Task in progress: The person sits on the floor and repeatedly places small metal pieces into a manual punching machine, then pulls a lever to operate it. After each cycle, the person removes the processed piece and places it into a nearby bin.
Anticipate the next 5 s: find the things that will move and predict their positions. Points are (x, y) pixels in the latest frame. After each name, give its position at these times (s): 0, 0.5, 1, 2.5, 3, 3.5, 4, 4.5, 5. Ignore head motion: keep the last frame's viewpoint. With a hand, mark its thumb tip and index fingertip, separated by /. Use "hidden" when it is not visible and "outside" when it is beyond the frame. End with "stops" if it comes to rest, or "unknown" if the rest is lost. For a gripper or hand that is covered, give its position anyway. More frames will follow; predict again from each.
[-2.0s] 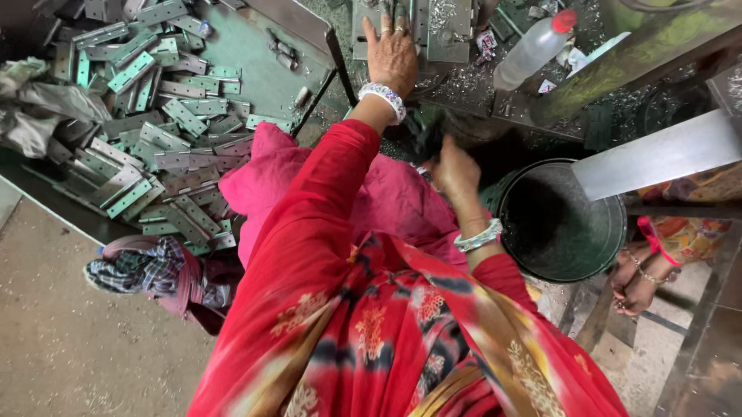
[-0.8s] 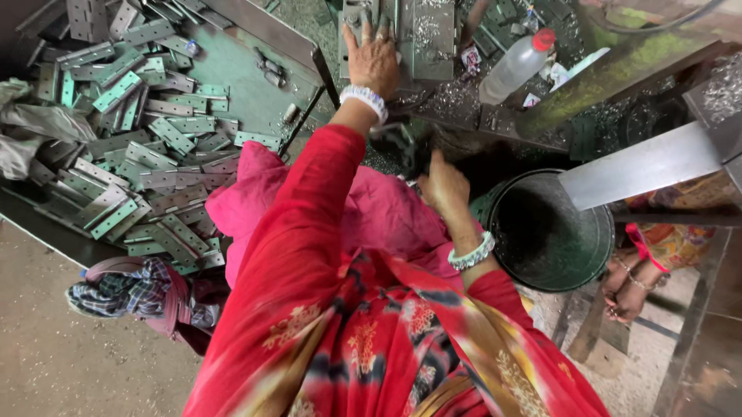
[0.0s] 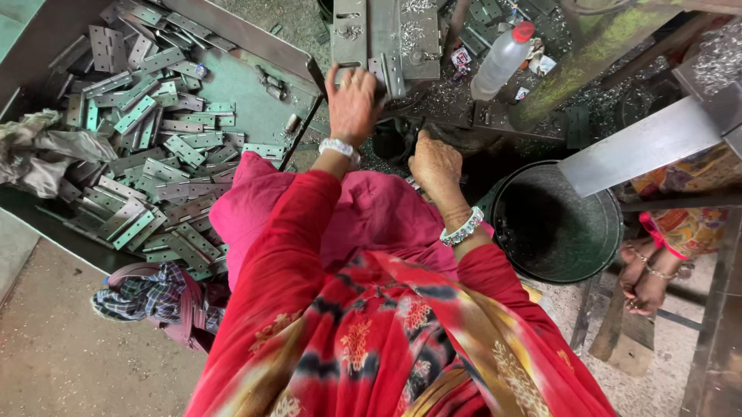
cloth-wrapped machine lever: (401, 139) (405, 138) (406, 138) (411, 163) (404, 172) (417, 139) (413, 146) (416, 144) (414, 140)
open steel hinge: (385, 74) (381, 49) (383, 39) (377, 24) (365, 14) (397, 22) stops
flat greenish steel hinge: (219, 114) (219, 114) (219, 114) (219, 114) (219, 114) (219, 114) (213, 94) (252, 111) (252, 111)
left hand: (385, 98)/(371, 83) (382, 75)/(380, 57) (393, 68)/(376, 56) (379, 62)/(371, 34) (372, 53)/(369, 31) (302, 72)/(299, 74) (223, 101)/(223, 97) (207, 130)/(209, 117) (231, 125)/(230, 123)
right hand: (418, 155)/(425, 143) (416, 162)/(425, 147) (413, 160)/(425, 146) (406, 171)/(428, 160) (399, 174)/(420, 163) (412, 158)/(435, 150) (415, 155)/(435, 143) (418, 150)/(440, 137) (416, 151)/(435, 129)

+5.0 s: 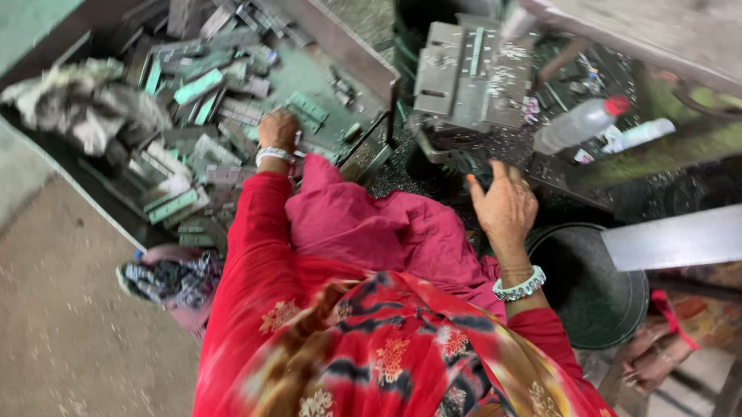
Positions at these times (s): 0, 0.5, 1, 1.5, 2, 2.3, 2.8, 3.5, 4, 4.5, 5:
steel hinge with holes: (292, 141) (481, 135) (498, 139) (486, 125) (490, 132) (492, 145) (487, 123) (435, 116) (444, 131) (459, 129) (469, 114)
left hand: (288, 119)/(287, 117) (467, 136)/(466, 122) (495, 139)/(493, 124) (495, 141)/(483, 133) (488, 128)/(484, 128) (489, 133)/(490, 115) (482, 129)/(472, 111) (417, 95)/(414, 89) (461, 111)/(458, 105) (486, 117)/(466, 111) (483, 129)/(457, 119)
right hand: (472, 178)/(496, 160) (478, 165)/(509, 134) (500, 155)/(499, 139) (487, 155)/(495, 134) (492, 153)/(499, 125) (491, 157)/(498, 123) (470, 158)/(509, 115) (441, 126)/(435, 127) (458, 133)/(450, 133) (468, 141)/(459, 143) (465, 149)/(462, 154)

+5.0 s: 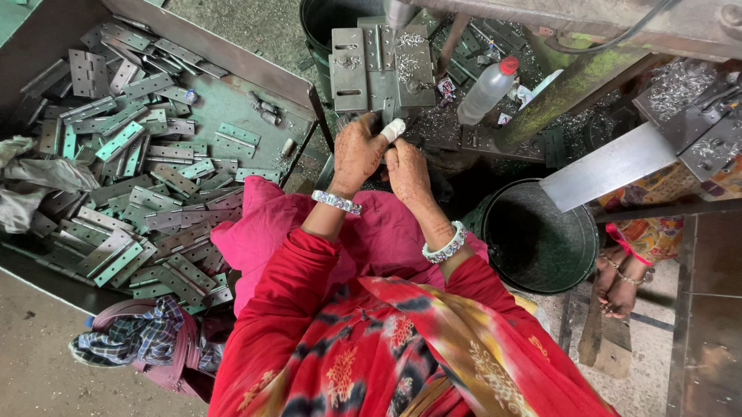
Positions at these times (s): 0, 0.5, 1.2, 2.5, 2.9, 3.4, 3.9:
steel hinge with holes: (387, 116) (389, 125) (403, 132) (522, 63) (437, 111) (407, 130) (405, 131)
left hand: (401, 128)/(378, 122) (403, 137)/(381, 142) (403, 140)/(388, 124) (369, 122)/(386, 119) (392, 130)/(401, 117) (423, 138)/(412, 133) (425, 143)/(400, 133)
right hand: (392, 149)/(392, 154) (397, 156)/(390, 161) (393, 153)/(392, 154) (515, 74)/(512, 55) (432, 141)/(427, 132) (407, 171)/(398, 161) (405, 176)/(404, 167)

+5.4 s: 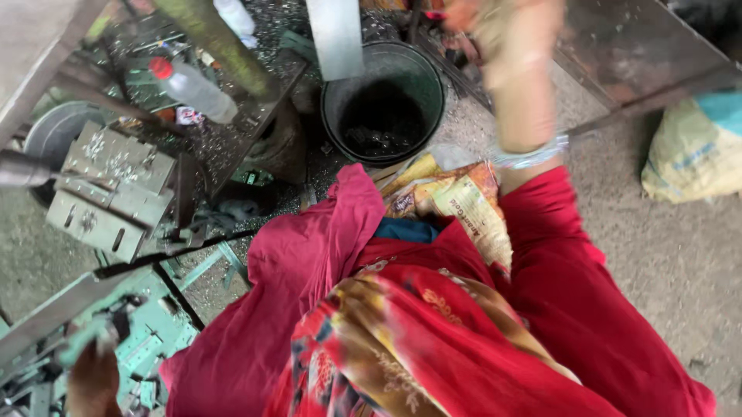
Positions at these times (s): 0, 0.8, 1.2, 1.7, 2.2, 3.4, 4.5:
steel hinge with holes: hidden hidden hidden hidden hidden (160, 358) (168, 240)
left hand: (76, 323)/(84, 316) (154, 398)/(143, 402) (168, 396)/(156, 400) (156, 394)/(142, 396) (175, 396)/(146, 386) (164, 361)/(154, 360) (163, 235)/(152, 234)
right hand: outside (301, 151)/(291, 139) (286, 180)/(275, 169) (292, 191)/(284, 179) (294, 198)/(286, 187) (199, 237)/(175, 222) (179, 247)/(167, 235)

